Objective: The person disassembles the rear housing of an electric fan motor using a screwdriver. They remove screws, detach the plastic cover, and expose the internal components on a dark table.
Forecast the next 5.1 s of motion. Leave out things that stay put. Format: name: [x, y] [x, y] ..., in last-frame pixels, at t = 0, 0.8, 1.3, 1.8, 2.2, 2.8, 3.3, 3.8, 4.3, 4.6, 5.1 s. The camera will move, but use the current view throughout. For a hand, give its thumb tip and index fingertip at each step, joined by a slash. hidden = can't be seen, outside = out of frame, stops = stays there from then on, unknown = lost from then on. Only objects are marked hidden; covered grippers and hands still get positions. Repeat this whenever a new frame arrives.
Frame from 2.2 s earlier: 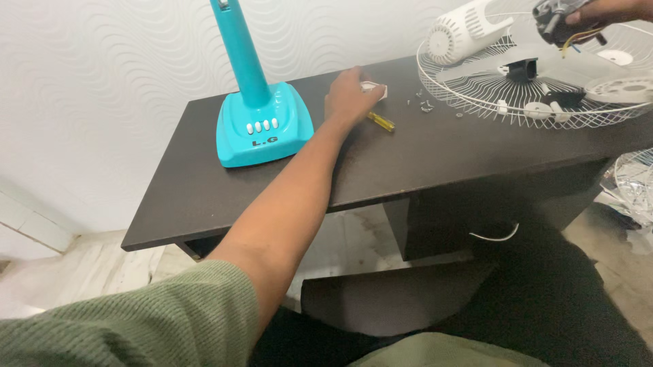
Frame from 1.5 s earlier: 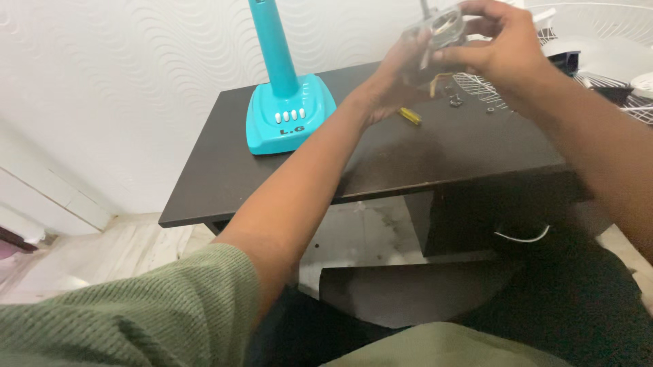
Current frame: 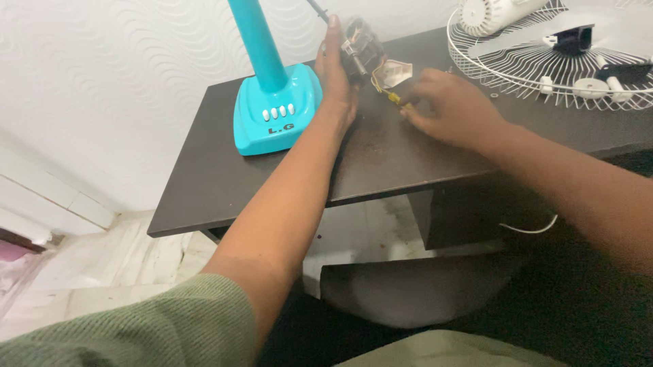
metal fan motor with shaft: [359, 49] [355, 57] [356, 59] [353, 64] [345, 65] [348, 67] [353, 66] [353, 65] [354, 65] [349, 71] [347, 73]
round white perforated motor cover: hidden hidden hidden hidden hidden hidden hidden outside outside [491, 19] [396, 36]
left hand: [331, 28]/[344, 26] [350, 37]/[338, 43] [364, 41]/[347, 43] [364, 42]/[338, 50] [361, 45]/[328, 55] [372, 48]/[336, 53] [377, 51]/[340, 51] [380, 52]/[342, 52] [378, 53]/[340, 54] [370, 65]/[335, 62] [373, 68]/[339, 61]
right hand: [408, 115]/[408, 104] [405, 122]/[412, 103] [410, 118]/[416, 106] [435, 96]/[438, 86] [444, 86]/[447, 76] [431, 72]/[425, 62] [546, 7]/outside outside outside outside/[465, 16] [397, 25]/[398, 15]

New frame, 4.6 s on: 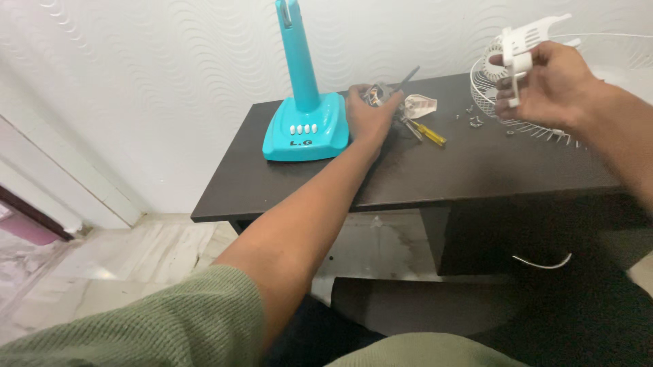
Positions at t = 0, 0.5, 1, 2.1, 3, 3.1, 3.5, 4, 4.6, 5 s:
metal fan motor with shaft: [381, 99] [379, 100] [388, 101] [384, 104] [411, 98] [410, 98] [402, 95] [412, 98] [390, 96] [396, 98]
round white perforated motor cover: [513, 67] [428, 73] [438, 65] [399, 85] [410, 73] [410, 72] [407, 69] [413, 74] [405, 71] [408, 82]
left hand: [401, 95]/[369, 89] [403, 98]/[372, 90] [413, 116]/[378, 89] [405, 111]/[383, 91] [393, 92]/[404, 98] [392, 89]/[403, 103] [376, 83]/[393, 99] [400, 96]/[393, 91] [414, 105]/[379, 79] [416, 109]/[374, 60]
right hand: [532, 47]/[490, 63] [429, 64]/[431, 56] [446, 67]/[442, 54] [402, 87]/[408, 66] [413, 65]/[422, 66] [414, 67]/[422, 70] [413, 61]/[408, 68] [410, 66]/[417, 64] [411, 83]/[416, 62] [403, 114]/[412, 70]

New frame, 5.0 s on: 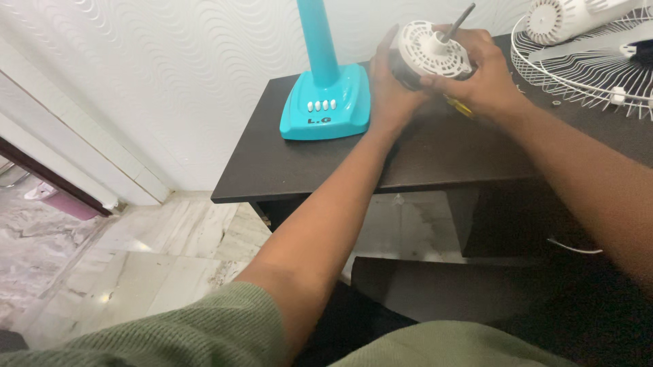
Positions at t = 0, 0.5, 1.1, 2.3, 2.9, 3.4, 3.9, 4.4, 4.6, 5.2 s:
metal fan motor with shaft: [418, 69] [420, 81] [418, 97] [420, 108] [417, 107] [417, 108] [416, 108] [417, 106] [418, 105] [407, 100]
round white perforated motor cover: [433, 50] [426, 62] [425, 78] [425, 91] [422, 92] [424, 90] [426, 88] [428, 86] [427, 87] [417, 81]
left hand: [441, 80]/[393, 26] [432, 109]/[406, 74] [433, 117]/[399, 78] [425, 132]/[394, 88] [427, 126]/[393, 86] [429, 126]/[390, 65] [426, 125]/[400, 53] [423, 124]/[409, 64] [420, 122]/[408, 68] [427, 115]/[400, 75]
right hand: [426, 87]/[438, 35] [415, 107]/[428, 49] [429, 121]/[429, 67] [430, 136]/[435, 82] [428, 137]/[436, 76] [429, 135]/[433, 81] [433, 129]/[440, 78] [430, 126]/[443, 77] [428, 126]/[442, 78] [501, 59]/[492, 49]

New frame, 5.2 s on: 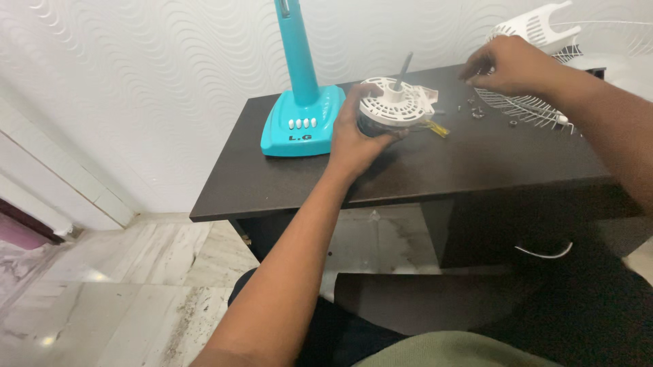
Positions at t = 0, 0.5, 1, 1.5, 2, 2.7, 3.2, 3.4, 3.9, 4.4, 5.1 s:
small metal screw: hidden hidden hidden hidden hidden [470, 74] [399, 101] [395, 108] [389, 112] hidden hidden
left hand: [405, 134]/[379, 96] [406, 132]/[377, 96] [406, 131]/[378, 95] [408, 131]/[378, 94] [408, 131]/[376, 90] [407, 129]/[372, 89] [409, 132]/[376, 91] [407, 134]/[375, 89] [407, 130]/[373, 83] [410, 129]/[367, 79] [409, 131]/[377, 84]
right hand: [469, 84]/[460, 75] [483, 101]/[480, 94] [479, 116]/[471, 113] [481, 121]/[470, 119] [481, 122]/[475, 119] [473, 79]/[476, 73] [404, 104]/[403, 94] [404, 112]/[404, 98] [397, 120]/[399, 110] [404, 123]/[404, 119] [401, 121]/[401, 119]

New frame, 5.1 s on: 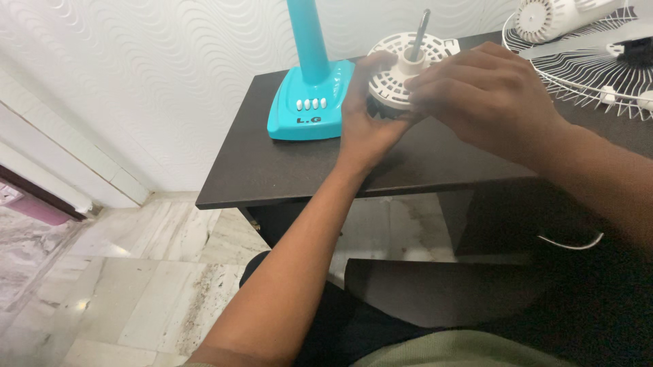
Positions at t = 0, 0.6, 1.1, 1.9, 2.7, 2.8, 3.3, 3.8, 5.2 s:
metal fan motor with shaft: [396, 97] [399, 98] [400, 98] [398, 97] [400, 97] [400, 97] [402, 93] [403, 75] [414, 91]
round white perforated motor cover: [408, 69] [410, 71] [410, 73] [409, 73] [412, 72] [413, 72] [414, 68] [412, 52] [427, 68]
yellow-handled screwdriver: [457, 107] [457, 107] [457, 107] [457, 107] [456, 103] [456, 103] [456, 101] [487, 121] [485, 38]
small metal screw: hidden [424, 69] [423, 81] [420, 82] [420, 84] [419, 84] hidden hidden hidden
left hand: [428, 111]/[393, 58] [432, 114]/[394, 60] [428, 112]/[397, 60] [425, 112]/[392, 57] [432, 111]/[395, 58] [432, 111]/[397, 59] [432, 106]/[390, 54] [427, 86]/[391, 39] [432, 106]/[406, 55]
right hand: [419, 100]/[420, 97] [435, 76]/[434, 63] [430, 85]/[432, 69] [432, 86]/[431, 70] [427, 84]/[428, 76] [427, 86]/[426, 80] [470, 108]/[469, 99] [490, 139]/[502, 129] [484, 51]/[476, 37]

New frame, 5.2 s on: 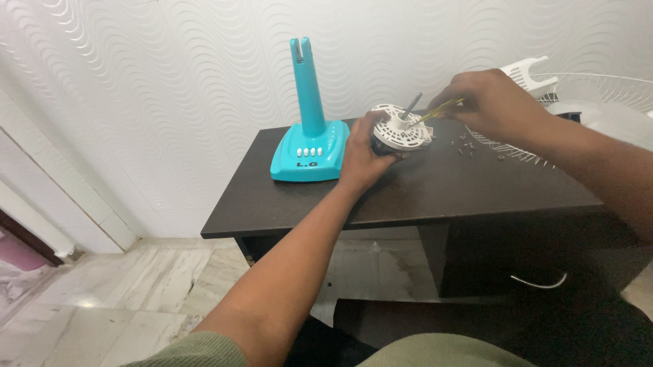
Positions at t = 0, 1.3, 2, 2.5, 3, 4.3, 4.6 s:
metal fan motor with shaft: [392, 143] [398, 151] stops
round white perforated motor cover: [401, 126] [410, 139] stops
yellow-handled screwdriver: [441, 108] [436, 131] [441, 137] [436, 139] [438, 141] stops
left hand: [406, 155]/[385, 116] [401, 166]/[398, 125] stops
right hand: [442, 117]/[436, 107] [441, 130]/[452, 121] [444, 143]/[458, 132] [440, 143]/[447, 131] [437, 148]/[446, 130] [441, 150]/[439, 135] [442, 154]/[441, 133]

